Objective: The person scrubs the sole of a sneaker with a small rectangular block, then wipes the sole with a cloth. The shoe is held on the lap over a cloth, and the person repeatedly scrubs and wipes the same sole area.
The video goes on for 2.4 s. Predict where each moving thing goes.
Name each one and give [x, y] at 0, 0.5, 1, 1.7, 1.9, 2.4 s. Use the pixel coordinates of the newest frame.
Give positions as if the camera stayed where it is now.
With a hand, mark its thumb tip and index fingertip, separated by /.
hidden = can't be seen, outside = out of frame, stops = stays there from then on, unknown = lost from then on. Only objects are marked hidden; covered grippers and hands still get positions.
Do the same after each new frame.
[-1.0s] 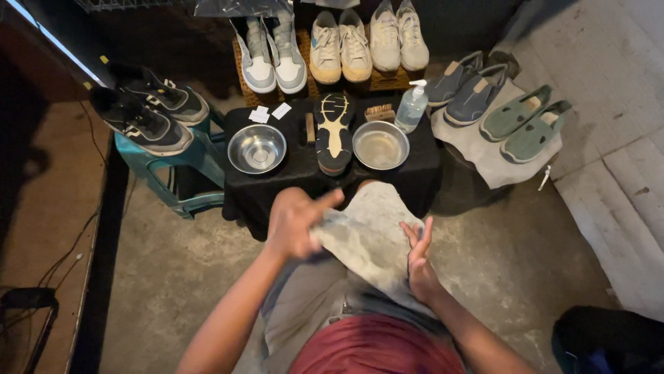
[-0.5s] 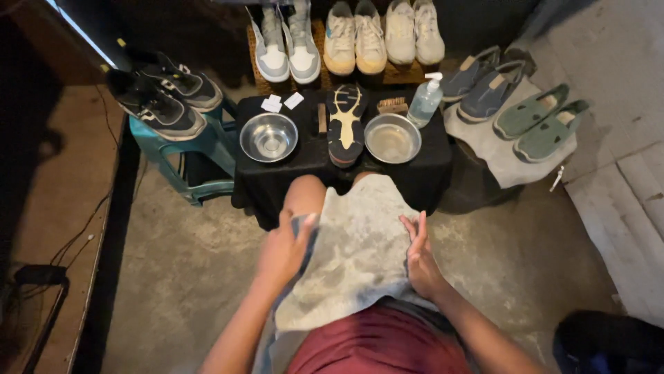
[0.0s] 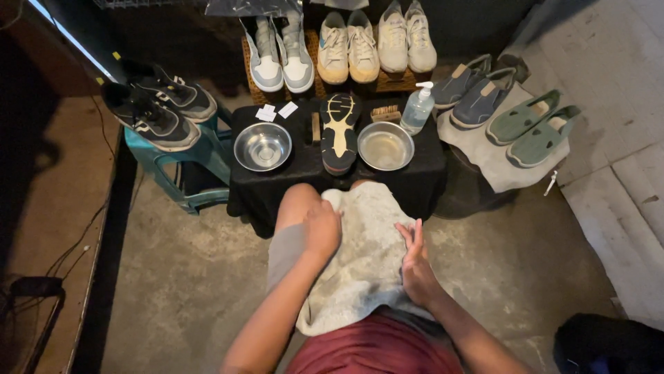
stained light gray cloth: [358, 260] [342, 251] [339, 252] [337, 247] [340, 248] [344, 247]
left hand: [340, 212]/[327, 209] [300, 194]/[282, 196] [307, 208]/[300, 210] [263, 201]/[245, 203] [289, 230]/[269, 236] [278, 255]/[254, 261]
right hand: [410, 267]/[420, 222] [395, 266]/[397, 217] [399, 237]/[406, 206] [390, 246]/[398, 212] [400, 233]/[408, 203] [412, 234]/[431, 196]

